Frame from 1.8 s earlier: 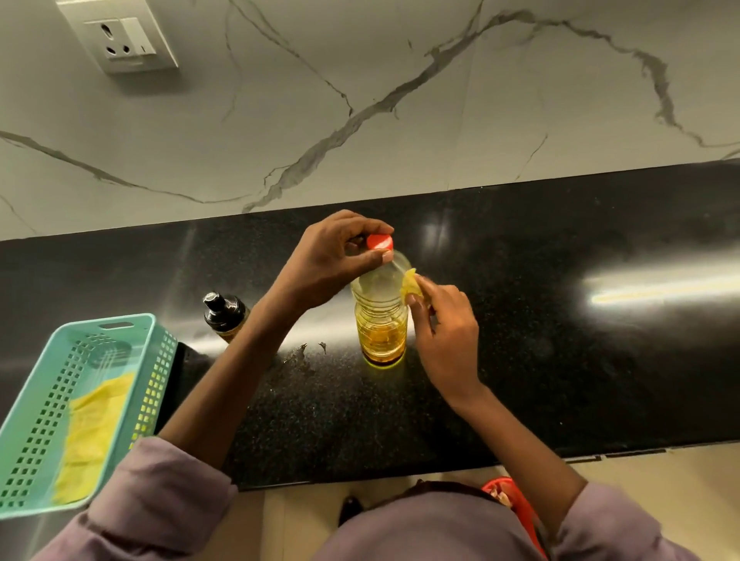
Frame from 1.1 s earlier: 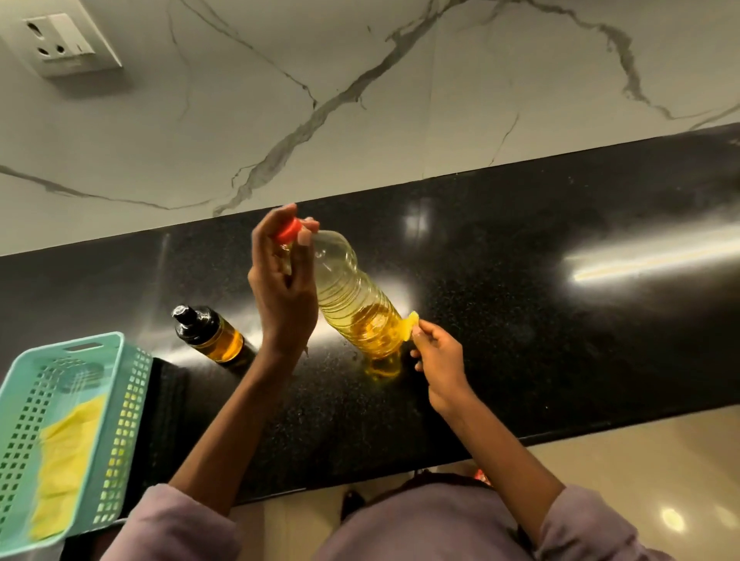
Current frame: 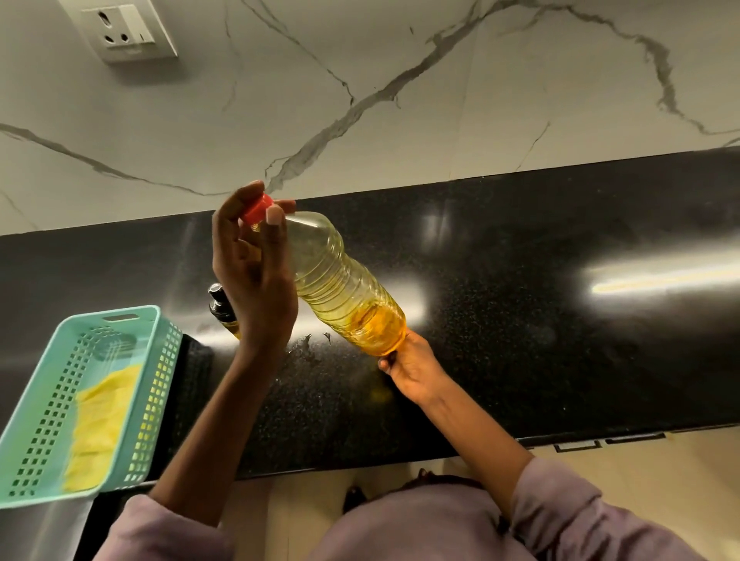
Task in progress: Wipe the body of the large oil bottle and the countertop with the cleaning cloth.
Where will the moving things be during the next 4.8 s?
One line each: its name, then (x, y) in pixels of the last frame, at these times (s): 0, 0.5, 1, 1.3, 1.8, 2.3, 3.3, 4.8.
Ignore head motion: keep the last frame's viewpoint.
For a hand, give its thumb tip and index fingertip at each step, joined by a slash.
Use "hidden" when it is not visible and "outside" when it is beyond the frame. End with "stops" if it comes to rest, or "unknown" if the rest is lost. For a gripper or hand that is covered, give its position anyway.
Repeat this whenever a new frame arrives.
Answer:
large clear oil bottle with red cap: (331, 283) (295, 275) (288, 254) (285, 255) (278, 247) stops
small folded yellow cleaning cloth: (380, 352) (364, 364) (377, 346) (379, 345) (394, 351) (388, 350) (390, 310) (306, 329)
left hand: (271, 206)/(258, 182) (240, 200)/(227, 185) (263, 184)/(250, 171) (266, 195)/(254, 183) (274, 200)/(255, 179) (359, 334)/(367, 305) (351, 331)/(359, 323) (252, 350)/(263, 340)
right hand: (380, 336)/(377, 329) (366, 368)/(358, 360) (380, 352)/(371, 344) (375, 350)/(370, 336) (389, 351)/(390, 340) (383, 346)/(386, 340) (394, 315)/(396, 326) (315, 344)/(313, 339)

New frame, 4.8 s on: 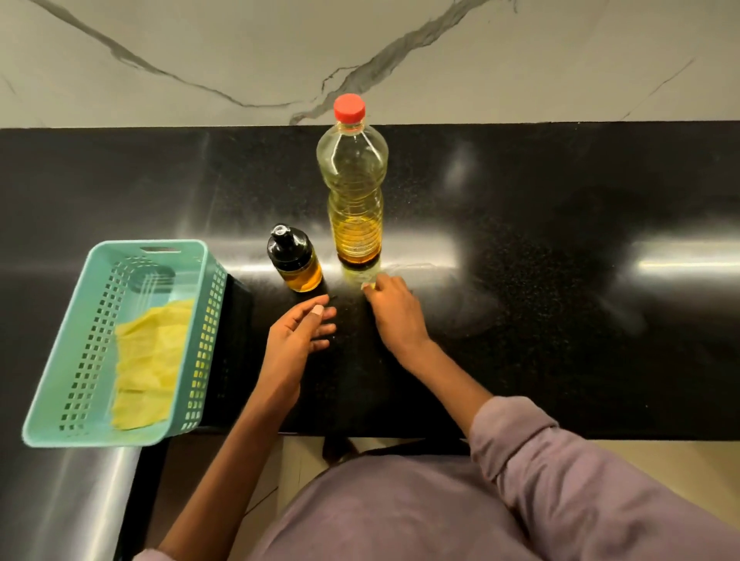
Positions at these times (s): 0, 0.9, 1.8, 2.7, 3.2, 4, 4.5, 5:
small folded yellow cleaning cloth: (368, 286) (352, 280) (378, 329) (392, 321) (373, 310) (327, 315) (466, 323) (410, 277)
left hand: (318, 308)/(327, 297) (265, 338)/(276, 324) (290, 335)/(302, 323) (296, 336)/(308, 324) (307, 327)/(320, 317) (265, 354)/(280, 344) (269, 376)/(288, 365) (252, 404)/(270, 386)
right hand: (376, 303)/(374, 296) (354, 291)/(355, 290) (383, 344)/(377, 335) (398, 334)/(390, 325) (378, 324)/(376, 317) (329, 325)/(332, 325) (483, 336)/(474, 326) (422, 285)/(419, 291)

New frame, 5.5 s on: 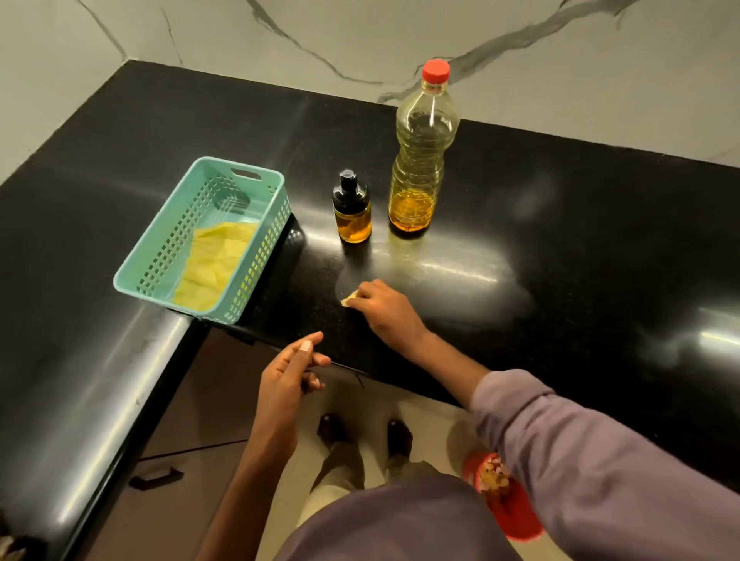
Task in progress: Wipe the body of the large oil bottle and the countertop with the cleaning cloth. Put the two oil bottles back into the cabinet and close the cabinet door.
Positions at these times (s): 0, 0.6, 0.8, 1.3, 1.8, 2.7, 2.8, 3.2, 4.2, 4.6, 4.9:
large clear oil bottle with red cap: (421, 154) (421, 154) (421, 154) (421, 154) (421, 154) (421, 154) (421, 154) (421, 154) (421, 154) (419, 159) (424, 168)
small folded yellow cleaning cloth: (349, 298) (377, 357) (401, 382) (540, 548) outside outside outside hidden hidden hidden hidden
left hand: (305, 344)/(321, 333) (347, 365)/(358, 353) (393, 388)/(408, 383) (541, 552)/(554, 547) outside outside outside (431, 416)/(429, 368) (389, 218)/(314, 193) (385, 220)/(337, 191) (385, 220)/(352, 207)
right hand: (358, 307)/(354, 307) (384, 356)/(375, 345) (411, 385)/(405, 370) outside/(552, 520) outside outside (584, 559)/(585, 532) (431, 413)/(452, 378) (406, 219)/(463, 171) (399, 187)/(442, 153) (406, 197)/(440, 160)

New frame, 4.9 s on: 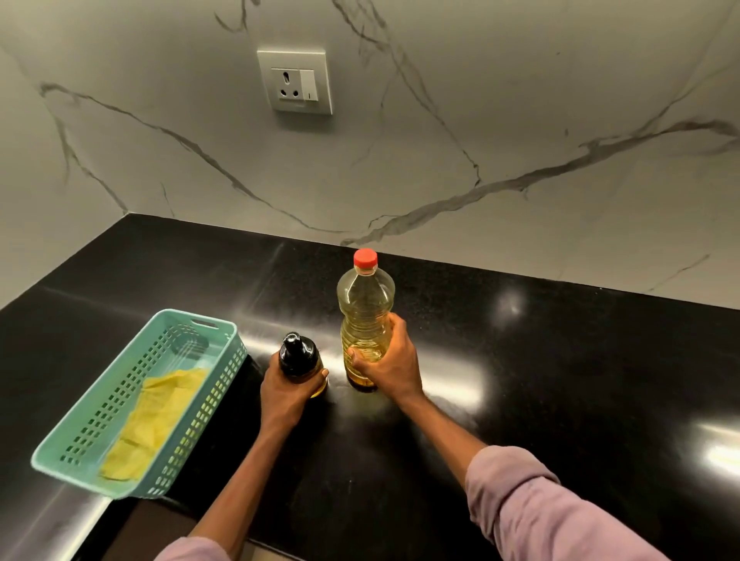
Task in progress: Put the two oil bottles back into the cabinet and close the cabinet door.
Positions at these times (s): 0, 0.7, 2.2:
large clear oil bottle with red cap: (367, 322) (432, 362) hidden
left hand: (328, 375)/(301, 357) (333, 418)/(311, 356) unknown
right hand: (347, 352)/(381, 314) (395, 411)/(449, 341) unknown

